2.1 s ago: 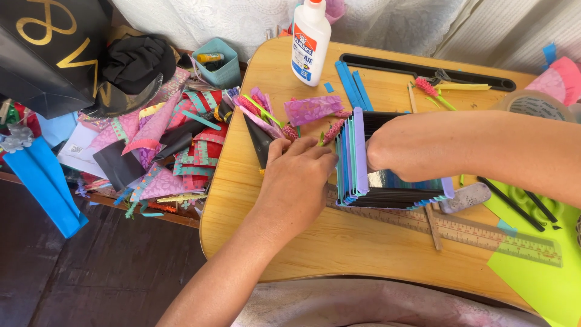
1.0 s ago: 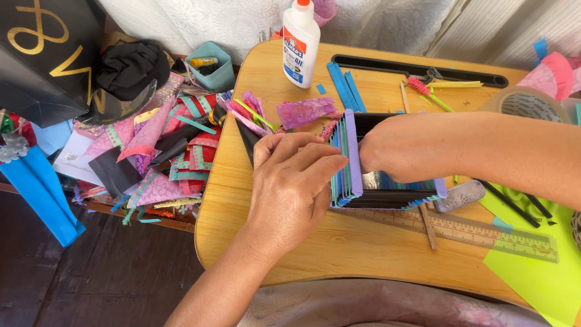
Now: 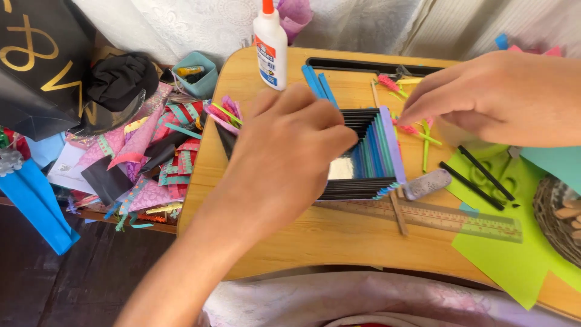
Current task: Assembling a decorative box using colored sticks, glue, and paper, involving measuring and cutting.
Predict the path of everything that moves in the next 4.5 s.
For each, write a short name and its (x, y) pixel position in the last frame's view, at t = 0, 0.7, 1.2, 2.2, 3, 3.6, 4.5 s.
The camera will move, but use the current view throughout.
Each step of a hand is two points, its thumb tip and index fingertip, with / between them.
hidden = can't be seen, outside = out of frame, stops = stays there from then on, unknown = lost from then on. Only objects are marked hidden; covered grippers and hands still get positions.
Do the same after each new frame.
left hand: (333, 144)/(346, 142) (345, 133)/(367, 137) (295, 93)/(318, 78) (306, 77)/(322, 68) (299, 166)/(300, 135) (316, 218)/(300, 191) (376, 243)/(368, 222)
right hand: (466, 111)/(417, 126) (448, 161)/(421, 157) (422, 107)/(403, 93) (418, 103)/(400, 79) (457, 90)/(397, 85) (536, 179)/(439, 148) (531, 22)/(422, 33)

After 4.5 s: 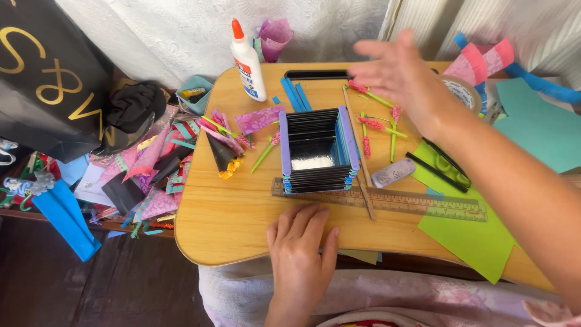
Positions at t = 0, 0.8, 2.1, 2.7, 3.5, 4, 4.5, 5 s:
colored stick box: (318, 151) (318, 151) (301, 158) (314, 153) stops
short black straw: (445, 158) (445, 158) (445, 158) (445, 158) (445, 158) (441, 147) (487, 111) (430, 153)
short black straw: (437, 173) (437, 173) (437, 173) (437, 173) (437, 173) (437, 173) (437, 173) (432, 162)
left hand: (335, 231)/(327, 212) (344, 232)/(329, 207) (266, 222)/(264, 215) (253, 192)/(269, 191) (239, 211)/(260, 187) (371, 255)/(380, 243) (388, 269)/(390, 262) (369, 271)/(369, 262)
right hand: (413, 33)/(357, 47) (329, 57)/(302, 105) (357, 97)/(329, 125) (378, 118)/(343, 137) (442, 111)/(412, 103) (452, 162)/(455, 157) (491, 125)/(470, 114) (440, 172)/(445, 162)

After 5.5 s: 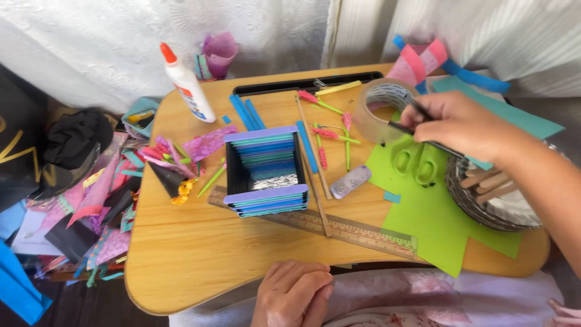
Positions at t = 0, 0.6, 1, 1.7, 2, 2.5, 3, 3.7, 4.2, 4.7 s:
short black straw: (425, 113) (433, 178) (430, 215) (414, 202) (375, 223) (283, 263) (176, 280) (282, 266) hidden hidden
short black straw: (427, 139) (424, 203) (413, 229) (415, 209) (374, 229) (288, 266) (189, 280) (287, 269) hidden hidden
left hand: (331, 288)/(329, 281) (377, 276)/(376, 259) (388, 246)/(384, 239) (354, 245)/(344, 223) (343, 255)/(338, 234) (268, 285)/(262, 268) (155, 306)/(145, 301) outside (50, 277)/(34, 273) (102, 232)/(88, 219)
right hand: (419, 134)/(405, 132) (418, 181)/(417, 163) (412, 220)/(430, 176) (419, 202)/(404, 193) (387, 230)/(375, 215) (296, 270)/(279, 256) (205, 283)/(192, 267) (305, 242)/(294, 260) (331, 250)/(324, 249) outside

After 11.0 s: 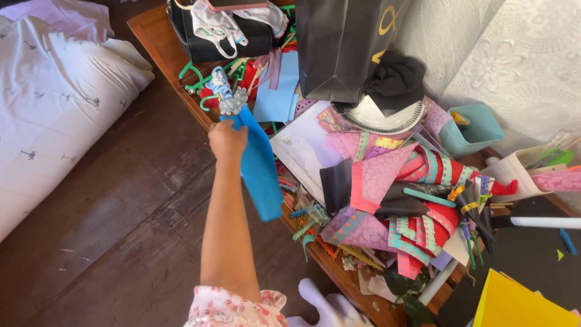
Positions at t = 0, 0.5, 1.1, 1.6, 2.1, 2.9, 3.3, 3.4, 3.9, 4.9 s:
folded blue paper: (257, 163) (275, 186) hidden hidden hidden hidden hidden hidden hidden hidden
left hand: (243, 130)/(234, 123) (268, 132)/(249, 118) (340, 247)/(322, 222) outside outside outside outside unknown

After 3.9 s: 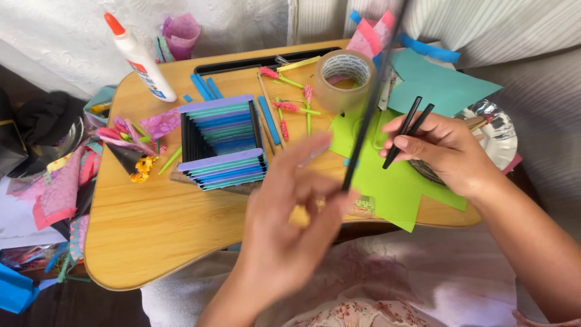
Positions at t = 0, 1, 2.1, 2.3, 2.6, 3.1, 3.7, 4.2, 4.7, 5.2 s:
short black straw: (403, 129) (385, 133) (388, 135) (388, 135) (390, 135) (419, 118) (422, 131) (424, 129) (423, 137) (438, 134)
short black straw: (411, 133) (389, 134) (394, 135) (394, 136) (395, 136) (426, 118) (428, 131) (430, 129) (428, 135) (442, 131)
long black straw: (374, 95) (398, 87) (406, 94) (406, 95) (408, 95) (433, 64) (421, 77) (422, 76) (402, 94) (398, 108)
green-handled scissors: (379, 114) (379, 114) (379, 114) (379, 114) (379, 114) (379, 114) (392, 103) (365, 161) (356, 180) (364, 181)
left hand: (348, 203)/(334, 152) (377, 136)/(379, 127) (381, 138)/(388, 129) (380, 139)/(388, 129) (380, 139)/(388, 129) (370, 127)/(368, 123) (366, 133)/(363, 131) (338, 197)/(333, 188) (332, 214)/(326, 200) (345, 226)/(345, 195)
right hand: (401, 144)/(389, 131) (382, 149)/(371, 139) (382, 150)/(372, 141) (383, 150)/(373, 140) (383, 150)/(372, 137) (415, 130)/(399, 111) (418, 140)/(405, 126) (423, 139)/(410, 127) (418, 146)/(401, 143) (435, 147)/(419, 148)

